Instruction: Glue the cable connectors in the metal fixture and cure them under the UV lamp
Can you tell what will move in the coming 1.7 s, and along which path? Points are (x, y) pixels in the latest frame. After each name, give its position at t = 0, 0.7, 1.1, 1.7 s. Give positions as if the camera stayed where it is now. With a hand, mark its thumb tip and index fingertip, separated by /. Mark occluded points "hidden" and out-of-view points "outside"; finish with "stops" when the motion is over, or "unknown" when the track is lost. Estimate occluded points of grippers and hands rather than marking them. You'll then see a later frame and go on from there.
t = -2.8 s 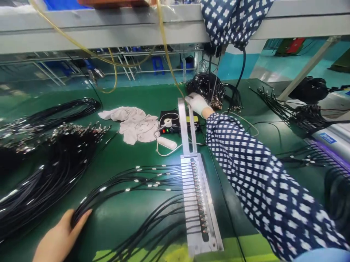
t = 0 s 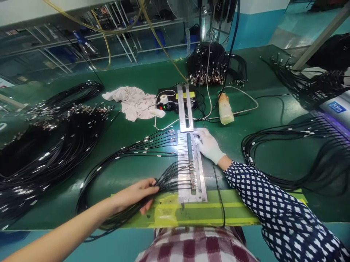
bundle of black cables: (107, 186) (106, 174) (107, 162) (102, 172)
left hand: (160, 187)/(155, 192) (151, 167)/(142, 177) (148, 166)/(147, 136) (139, 177)/(143, 173)

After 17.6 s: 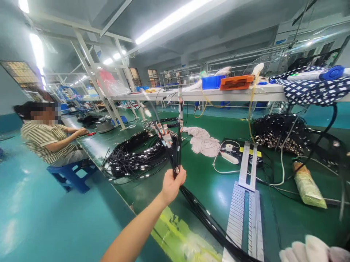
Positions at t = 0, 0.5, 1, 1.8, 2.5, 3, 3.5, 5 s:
bundle of black cables: (189, 198) (198, 201) (180, 229) (181, 185) (184, 182) (186, 183) (186, 183) (190, 185)
left hand: (186, 170)/(179, 181) (192, 161)/(187, 170) unknown

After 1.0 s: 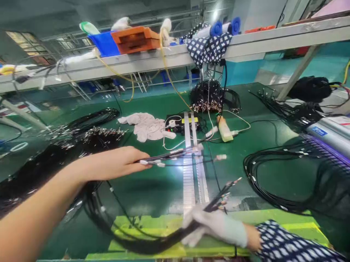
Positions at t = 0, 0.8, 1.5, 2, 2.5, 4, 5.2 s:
bundle of black cables: (129, 237) (131, 184) (133, 180) (137, 178) (137, 178) (140, 179) (129, 184)
right hand: (195, 208)/(184, 222) (204, 150)/(199, 148) (205, 160)/(199, 155) (205, 174)/(201, 174) (211, 160)/(207, 162) (214, 162)/(213, 168) (197, 165)/(199, 169)

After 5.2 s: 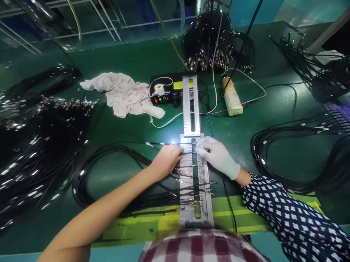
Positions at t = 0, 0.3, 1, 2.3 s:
left hand: (180, 156)/(182, 154) (178, 149)/(186, 148) (176, 149)/(185, 147) (178, 160)/(182, 156)
right hand: (197, 148)/(199, 153) (213, 145)/(210, 146) (211, 146)/(208, 147) (200, 157)/(200, 158)

